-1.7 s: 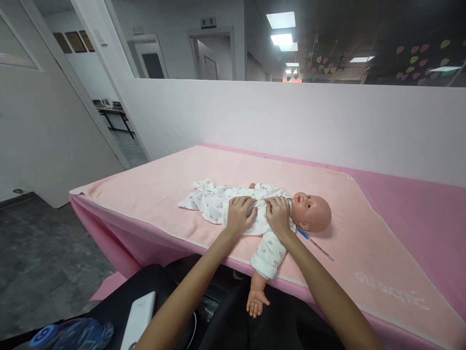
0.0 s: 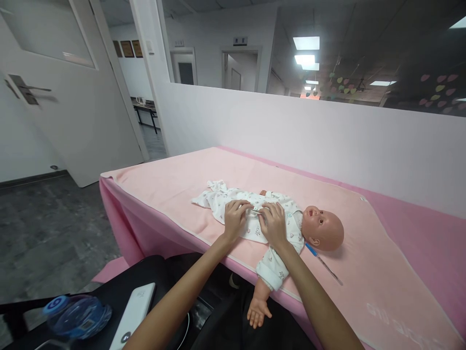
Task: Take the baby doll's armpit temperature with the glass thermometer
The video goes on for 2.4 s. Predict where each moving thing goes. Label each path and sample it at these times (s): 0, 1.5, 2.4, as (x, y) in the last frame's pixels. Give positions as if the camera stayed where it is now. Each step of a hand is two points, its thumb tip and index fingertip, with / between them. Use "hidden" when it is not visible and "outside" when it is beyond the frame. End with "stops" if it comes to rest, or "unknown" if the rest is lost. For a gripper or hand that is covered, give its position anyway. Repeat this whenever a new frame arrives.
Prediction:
left hand: (245, 209)/(253, 209) (255, 215)/(254, 219) (259, 212)/(258, 213)

